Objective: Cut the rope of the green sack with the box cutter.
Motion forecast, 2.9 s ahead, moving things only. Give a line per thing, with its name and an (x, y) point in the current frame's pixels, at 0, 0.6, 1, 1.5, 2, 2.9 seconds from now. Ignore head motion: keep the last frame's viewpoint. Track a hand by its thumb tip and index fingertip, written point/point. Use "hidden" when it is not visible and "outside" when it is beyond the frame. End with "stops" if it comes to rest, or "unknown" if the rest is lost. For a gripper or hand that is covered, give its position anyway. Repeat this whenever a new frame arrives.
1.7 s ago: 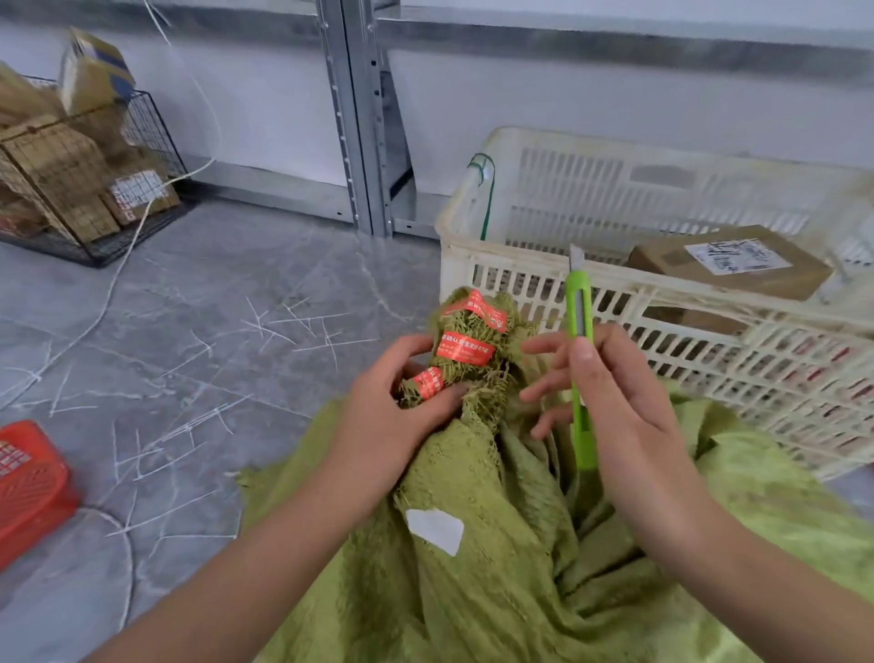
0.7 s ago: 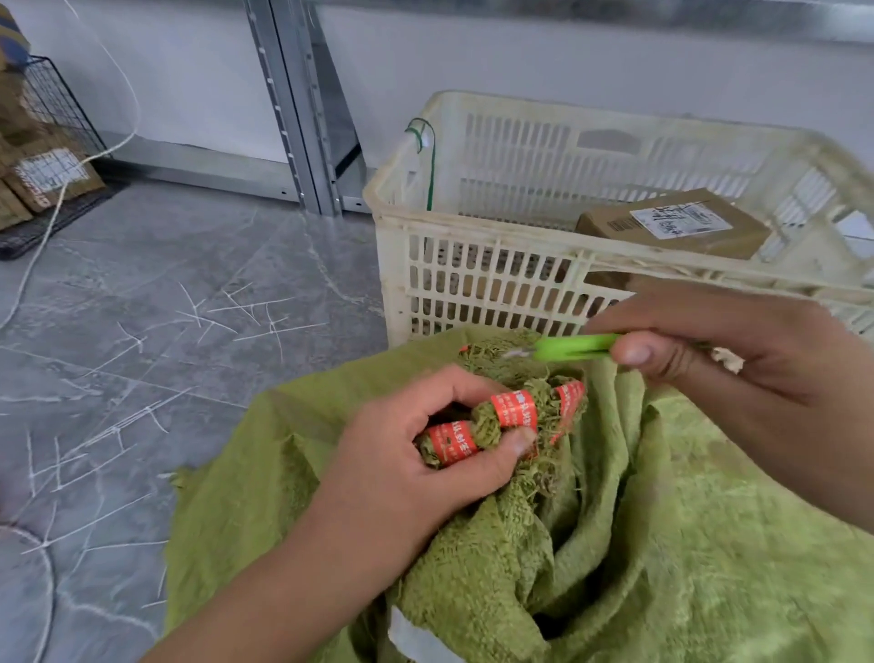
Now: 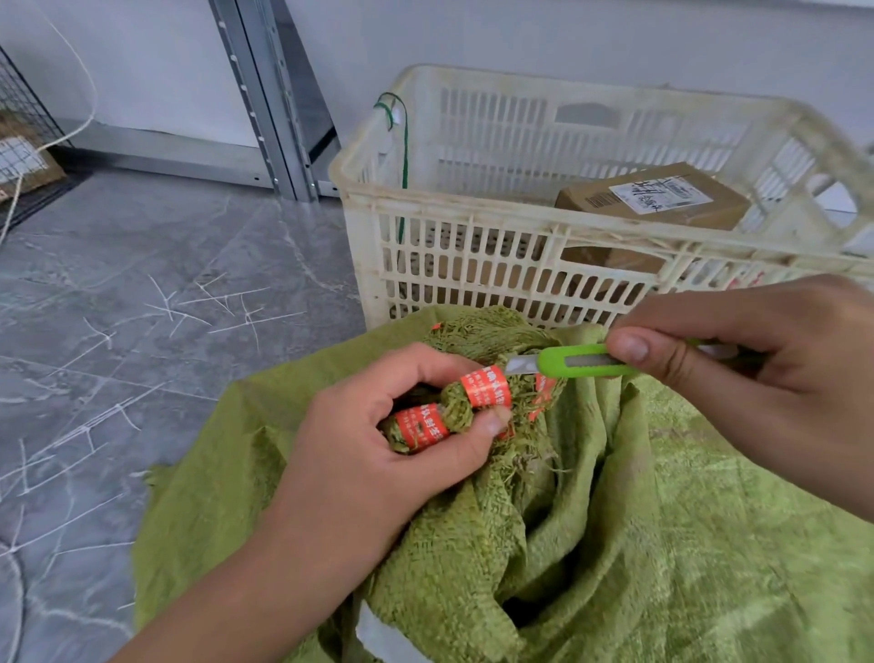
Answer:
green box cutter: (621, 360) (617, 373) (613, 396) (592, 392) (592, 417) hidden
left hand: (519, 430)/(507, 396) (523, 436)/(513, 404) (535, 457)/(513, 436) (523, 452)/(509, 438) (516, 486)/(493, 469) (463, 487)/(443, 460)
right hand: (611, 323)/(585, 330) (596, 337)/(580, 343) (558, 433)/(585, 420) (574, 380)/(626, 423) (565, 405)/(612, 451) unknown

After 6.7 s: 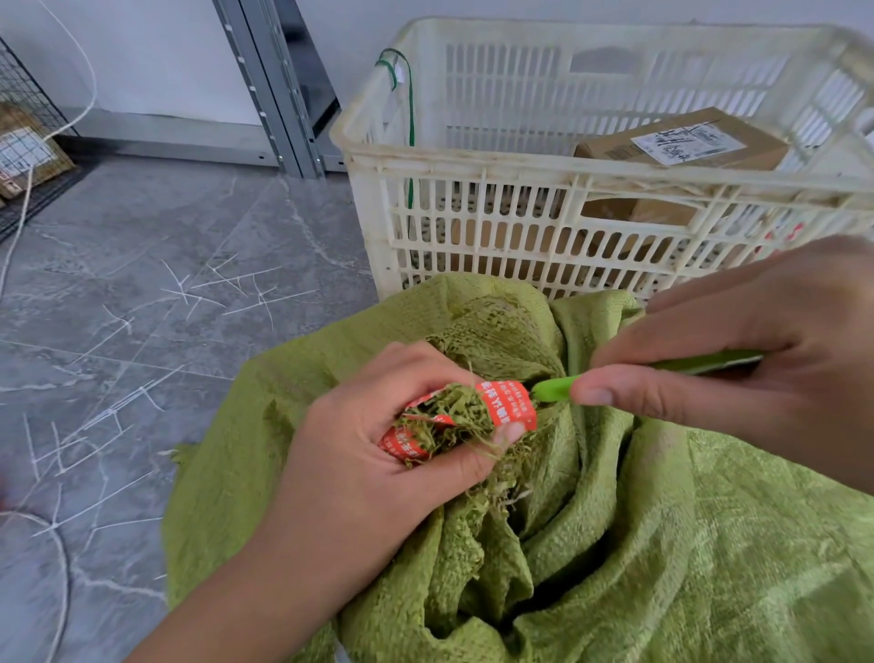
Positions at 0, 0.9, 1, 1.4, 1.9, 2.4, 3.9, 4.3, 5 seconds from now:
green woven sack: hidden (501, 484) (503, 486) (506, 492) (522, 495) (499, 508) (516, 525) stops
green box cutter: hidden (589, 363) (586, 367) (601, 384) (636, 299) (565, 342) (649, 411) (636, 411) (607, 407)

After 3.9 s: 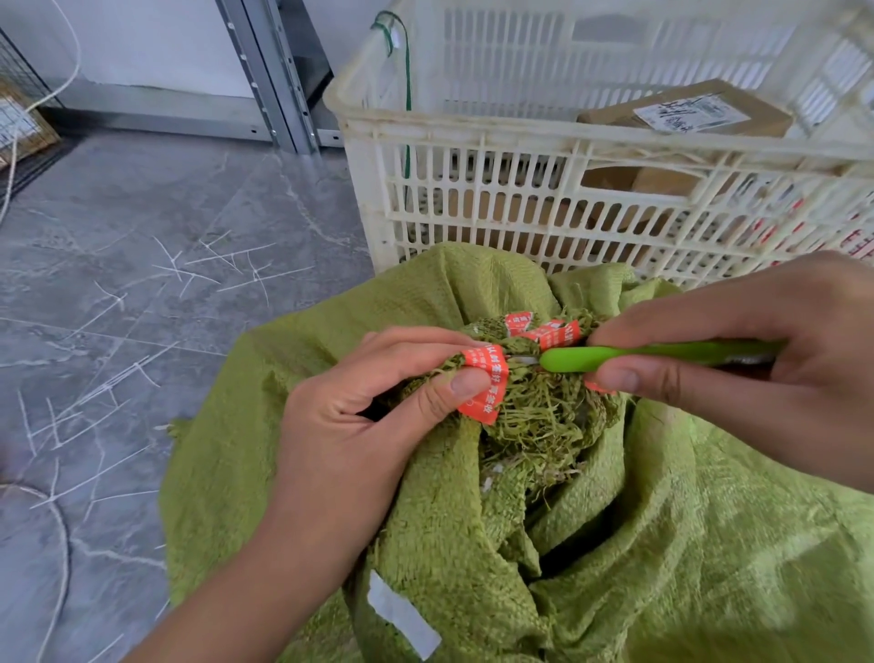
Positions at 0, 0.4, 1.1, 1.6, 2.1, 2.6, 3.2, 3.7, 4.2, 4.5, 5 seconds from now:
green woven sack: (512, 478) (508, 482) (506, 484) (501, 479) (497, 474) (497, 468) (497, 466) (495, 468) (482, 466) (478, 446) (486, 456)
green box cutter: (649, 354) (635, 355) (606, 356) (620, 374) (590, 378) (616, 346) (608, 361) (601, 370) (560, 348) (545, 335) (595, 364)
left hand: (481, 382)/(489, 357) (485, 384)/(490, 367) (512, 412)/(511, 379) (525, 424)/(520, 420) (515, 432)/(521, 412) (501, 425)/(512, 391) (499, 432)/(515, 398) (505, 434)/(511, 413) (500, 384)/(502, 345) (481, 346)/(494, 358) (508, 394)/(502, 384)
right hand: (592, 372)/(562, 340) (574, 368)/(551, 334) (566, 392)/(542, 362) (593, 401)/(556, 378) (580, 403)/(555, 376) (580, 366)/(563, 338) (572, 384)/(536, 348) (552, 392)/(519, 332) (557, 379)/(531, 342) (546, 368)/(518, 349) (565, 386)/(547, 391)

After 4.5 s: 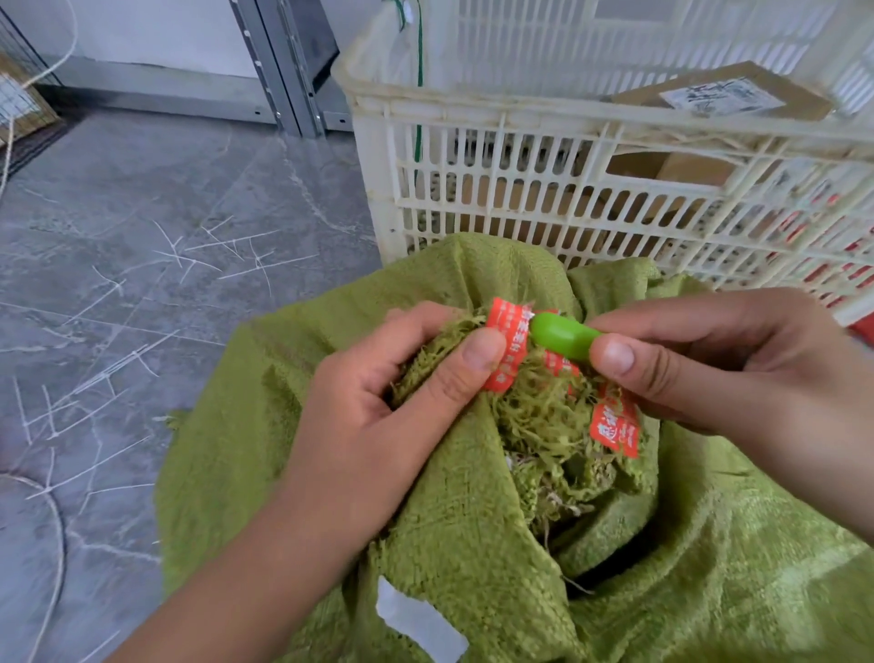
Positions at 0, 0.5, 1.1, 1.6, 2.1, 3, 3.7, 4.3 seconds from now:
green woven sack: (512, 472) (515, 476) (511, 486) (524, 497) (535, 491) (474, 513) (410, 518) (410, 518)
green box cutter: (590, 342) (641, 372) (661, 359) (672, 357) (632, 286) (503, 345) (288, 221) (213, 562)
left hand: (510, 350)/(522, 363) (536, 403)/(528, 391) (546, 405)/(517, 415) (547, 415)/(516, 426) (552, 439)/(543, 391) (462, 356)/(461, 350) (224, 212)/(266, 202) (144, 570)/(144, 575)
right hand: (590, 379)/(557, 357) (609, 399)/(581, 402) (632, 387)/(607, 383) (625, 370)/(600, 352) (663, 269)/(606, 325) (468, 429)/(438, 341) (233, 264)/(298, 344) (113, 515)/(124, 512)

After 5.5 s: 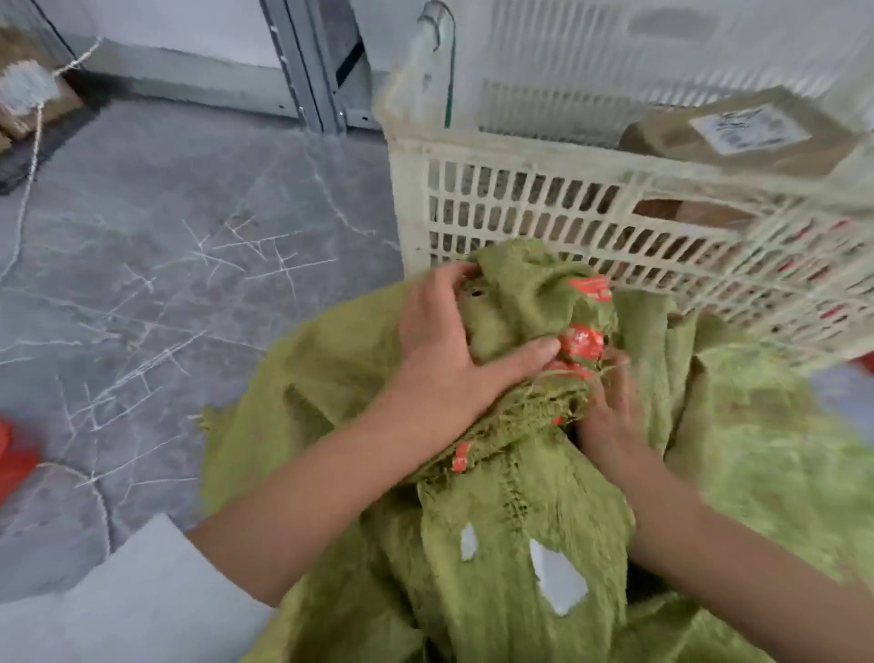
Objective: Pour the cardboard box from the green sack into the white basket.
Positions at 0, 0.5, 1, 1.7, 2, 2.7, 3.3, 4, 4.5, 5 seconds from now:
green woven sack: (526, 472) (559, 421) (599, 500) hidden hidden hidden hidden hidden hidden outside
left hand: (560, 345)/(490, 270) (538, 333)/(505, 299) (546, 363)/(503, 311) unknown

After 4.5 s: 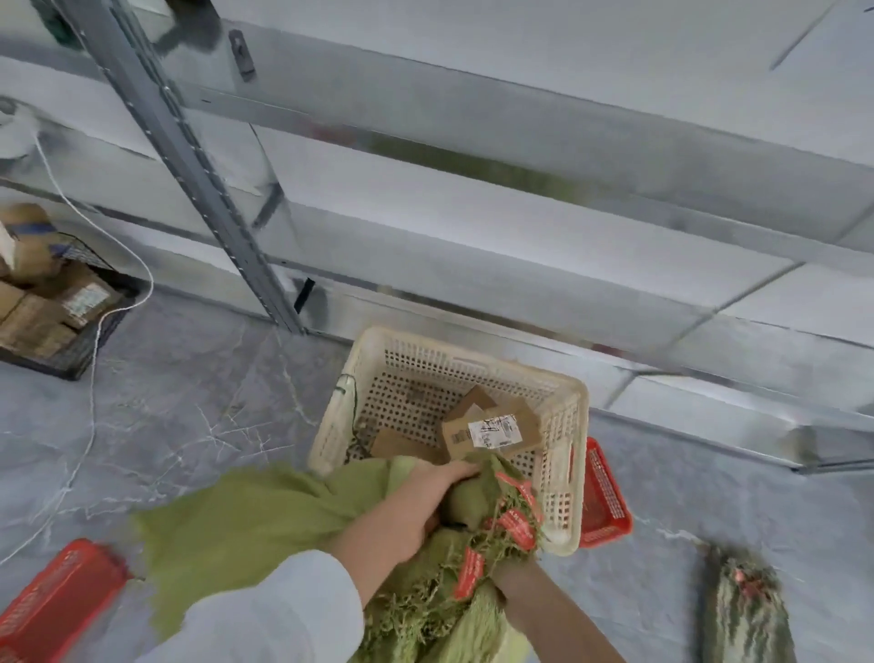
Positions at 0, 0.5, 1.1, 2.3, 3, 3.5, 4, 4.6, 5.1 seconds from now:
green woven sack: (341, 533) (434, 500) (420, 473) (435, 460) (453, 414) (449, 410) (468, 411) (520, 407) (477, 358)
left hand: (490, 470)/(479, 480) (490, 444)/(483, 418) (435, 476)/(441, 466) (494, 380)/(481, 393) (457, 372)/(467, 354) (432, 428)/(438, 408) (450, 404)/(436, 410) (454, 436)/(462, 426) (435, 370)/(454, 360)

